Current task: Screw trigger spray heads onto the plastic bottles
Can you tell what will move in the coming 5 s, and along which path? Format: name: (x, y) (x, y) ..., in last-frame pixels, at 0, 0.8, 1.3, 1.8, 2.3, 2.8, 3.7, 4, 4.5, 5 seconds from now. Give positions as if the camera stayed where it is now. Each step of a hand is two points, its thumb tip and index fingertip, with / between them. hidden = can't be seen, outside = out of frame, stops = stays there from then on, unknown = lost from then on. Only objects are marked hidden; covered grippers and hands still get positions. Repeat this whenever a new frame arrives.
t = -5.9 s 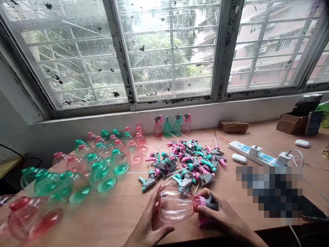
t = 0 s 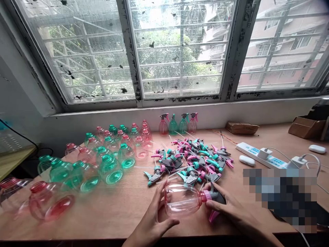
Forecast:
pink translucent plastic bottle: (182, 200) (185, 205) (186, 205) (187, 206) (188, 206) (186, 209) (189, 206) (188, 206) (189, 205) (187, 203)
gray and pink trigger spray head: (216, 197) (222, 205) (222, 203) stops
left hand: (179, 220)/(167, 179) (179, 233)/(171, 185) (178, 233)/(170, 184) (176, 233)/(169, 184) (177, 232)/(171, 185) (177, 242)/(169, 185) (178, 236)/(171, 187) (180, 238)/(172, 186) (178, 227)/(169, 184) (180, 228)/(170, 181)
right hand: (207, 199)/(205, 192) (209, 210)/(208, 203) (208, 207)/(206, 201) (209, 206)/(207, 201) (208, 206)/(207, 202) (209, 208)/(207, 202) (209, 202)/(206, 198) (209, 203)/(206, 198) (211, 201)/(207, 198) (209, 204)/(205, 198)

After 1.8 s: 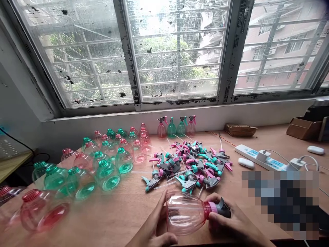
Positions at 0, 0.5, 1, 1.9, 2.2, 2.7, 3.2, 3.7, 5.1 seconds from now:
left hand: (174, 244)/(167, 191) (175, 243)/(169, 191) outside/(167, 191) outside/(169, 193) outside/(169, 192) (176, 237)/(167, 190) (178, 239)/(168, 187) (175, 246)/(165, 190) (177, 238)/(168, 190)

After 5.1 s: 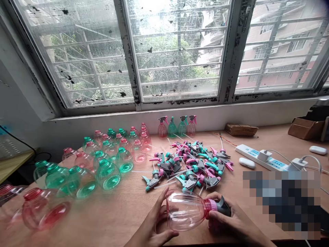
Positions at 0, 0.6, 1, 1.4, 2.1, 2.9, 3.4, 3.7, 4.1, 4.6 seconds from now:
left hand: (177, 238)/(168, 189) (176, 236)/(166, 187) (177, 234)/(167, 187) (175, 233)/(167, 189) (176, 238)/(165, 187) (177, 237)/(169, 191) (174, 234)/(168, 191) (178, 244)/(170, 190) outside/(167, 191) outside/(169, 189)

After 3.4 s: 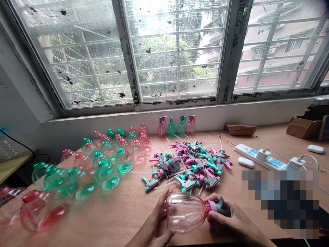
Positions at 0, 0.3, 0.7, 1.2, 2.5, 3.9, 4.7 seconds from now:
left hand: (174, 235)/(167, 191) (177, 244)/(170, 190) outside/(167, 191) outside/(169, 189) (177, 242)/(166, 190) (174, 238)/(165, 191) (176, 239)/(169, 190)

